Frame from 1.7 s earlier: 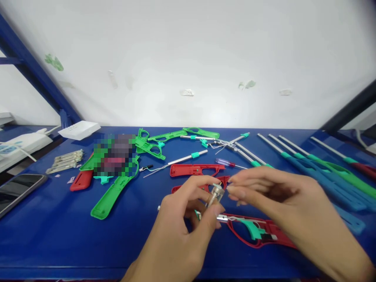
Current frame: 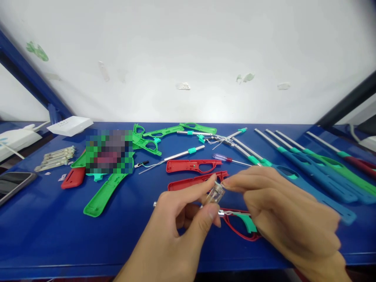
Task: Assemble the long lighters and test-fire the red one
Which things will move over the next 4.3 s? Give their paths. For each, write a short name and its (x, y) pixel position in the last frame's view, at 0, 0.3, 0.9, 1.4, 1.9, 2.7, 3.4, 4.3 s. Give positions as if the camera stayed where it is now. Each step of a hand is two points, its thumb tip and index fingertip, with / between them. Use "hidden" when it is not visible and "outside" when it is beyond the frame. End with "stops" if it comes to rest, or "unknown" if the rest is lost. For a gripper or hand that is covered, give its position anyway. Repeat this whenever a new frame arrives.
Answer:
clear lighter fuel tank: (214, 195) (210, 187) (191, 207) (196, 204) (194, 194) (212, 193) (210, 196) (208, 191)
small pale plastic valve lever: (223, 179) (224, 179) (221, 196) (215, 193) (217, 192) (222, 191) (216, 194) (217, 187)
left hand: (219, 201)/(218, 193) (218, 189)/(218, 177) (210, 197)/(222, 203) (199, 194)/(211, 197) (201, 189)/(206, 212) (209, 198)/(220, 209) (195, 201)/(213, 210) (206, 194)/(221, 196)
right hand: (250, 187)/(246, 217) (235, 177)/(246, 193) (217, 196)/(230, 193) (215, 184)/(217, 209) (211, 203)/(219, 210) (220, 182)/(235, 217) (218, 184)/(225, 217) (223, 185)/(212, 187)

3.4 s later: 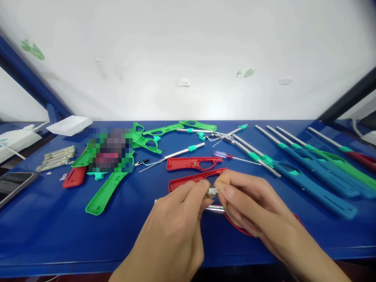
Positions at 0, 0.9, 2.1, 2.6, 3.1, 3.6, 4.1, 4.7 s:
clear lighter fuel tank: (211, 193) (209, 188) (205, 196) (208, 198) (220, 194) (217, 191) (251, 181) (289, 219)
small pale plastic valve lever: (217, 190) (218, 184) (219, 183) hidden hidden hidden hidden hidden
open red long lighter with metal tube: (233, 218) (233, 218) (233, 218) (233, 218) (233, 218) (233, 218) (233, 218) (244, 212)
left hand: (196, 198)/(215, 207) (207, 191)/(222, 193) (205, 191)/(210, 181) (209, 191)/(210, 173) (211, 205)/(217, 169) (210, 198)/(213, 173) (211, 199)/(216, 173) (247, 221)/(255, 210)
right hand: (219, 181)/(227, 214) (224, 182)/(213, 184) (219, 193)/(216, 189) (216, 195)/(209, 187) (220, 187)/(210, 180) (217, 187)/(214, 190) (247, 175)/(247, 174) (293, 217)/(283, 215)

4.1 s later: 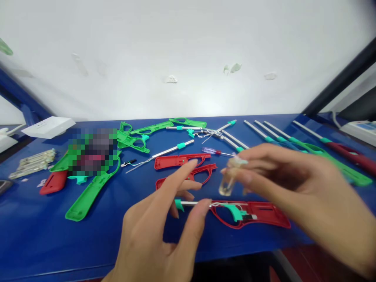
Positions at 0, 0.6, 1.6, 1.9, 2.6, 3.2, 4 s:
clear lighter fuel tank: (230, 177) (273, 211) (264, 209) stops
left hand: (194, 198)/(198, 171) (231, 217)/(240, 205) (229, 219)/(239, 207) (225, 225)/(237, 208) (228, 222)/(235, 207) (234, 218)/(235, 208) (235, 220)/(236, 208)
right hand: (225, 171)/(228, 171) (275, 209)/(268, 208) (266, 203)/(258, 205) (269, 204)/(260, 204) (272, 203)/(260, 204) (272, 206)/(261, 204) (274, 208)/(265, 205)

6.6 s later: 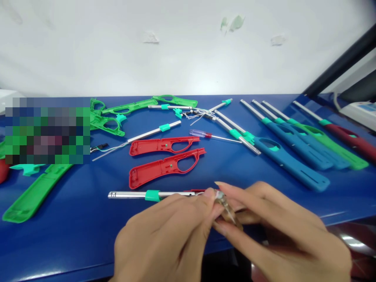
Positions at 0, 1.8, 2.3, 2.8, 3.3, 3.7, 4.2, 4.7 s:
clear lighter fuel tank: (227, 209) (227, 205) (232, 206) (245, 197) (255, 191) (250, 192) stops
open red long lighter with metal tube: (197, 193) (197, 193) (197, 193) (197, 193) (211, 195) stops
left hand: (191, 215)/(223, 211) (217, 212)/(212, 208) (215, 209)/(214, 200) (217, 205)/(225, 199) (231, 212)/(227, 194) (226, 209)/(226, 195) (232, 209)/(230, 196) (259, 196)/(249, 181)
right hand: (221, 215)/(214, 188) (225, 211)/(217, 185) (227, 209)/(219, 182) unknown

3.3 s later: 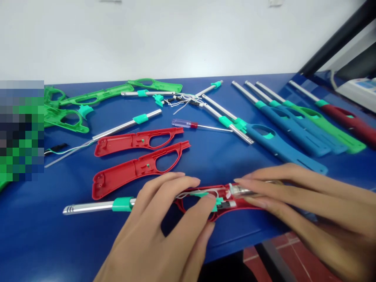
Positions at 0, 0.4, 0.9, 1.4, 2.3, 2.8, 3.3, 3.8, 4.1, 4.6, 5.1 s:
clear lighter fuel tank: (246, 190) (240, 191) (242, 191) (239, 191) (260, 207) (254, 193) (240, 192) (240, 192) (240, 193) (240, 195) (237, 196)
open red long lighter with metal tube: (194, 201) (193, 200) (193, 200) (193, 200) (208, 201) (208, 201) (193, 200) (192, 200) (194, 199) stops
left hand: (215, 223)/(213, 199) (211, 216)/(213, 197) (216, 221)/(216, 200) (250, 200)/(239, 181) (216, 199)/(235, 213) (209, 196)/(218, 195) (205, 202)/(219, 194) (206, 203)/(218, 197) (205, 203)/(218, 198) (208, 205)/(223, 201) (209, 203)/(223, 200)
right hand: (261, 199)/(239, 190) (256, 199)/(231, 188) (252, 196)/(234, 194) (244, 197)/(237, 194) (254, 212)/(246, 203) (265, 197)/(249, 194) (259, 198)/(236, 189) (252, 198)/(229, 189) (250, 198)/(230, 189) (248, 200)/(231, 192) (251, 197)/(230, 190)

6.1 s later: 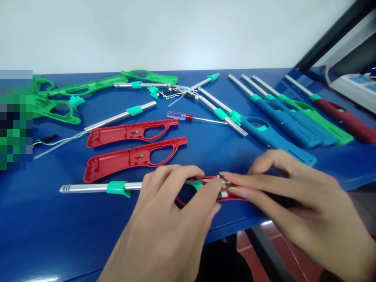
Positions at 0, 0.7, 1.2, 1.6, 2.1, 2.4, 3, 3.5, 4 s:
clear lighter fuel tank: (230, 185) (239, 182) (235, 183) (235, 183) (239, 182) (240, 181) (245, 183) (241, 183) (239, 182)
open red long lighter with metal tube: (189, 189) (189, 189) (189, 189) (189, 190) (190, 189) (192, 187) (199, 190) (195, 191) (193, 190)
left hand: (203, 191)/(218, 183) (206, 193)/(218, 183) (208, 193)/(220, 186) (200, 192)/(217, 186) (203, 196)/(214, 184) (190, 186)/(208, 185) (199, 201)/(217, 211) (199, 196)/(211, 209) (193, 191)/(204, 194)
right hand: (240, 185)/(223, 176) (279, 178)/(259, 186) (261, 190)/(249, 189) (255, 185)/(245, 186) (264, 190)/(241, 178) (264, 191)/(241, 179) (262, 190)/(240, 184) (258, 190)/(238, 182) (257, 188)/(238, 177)

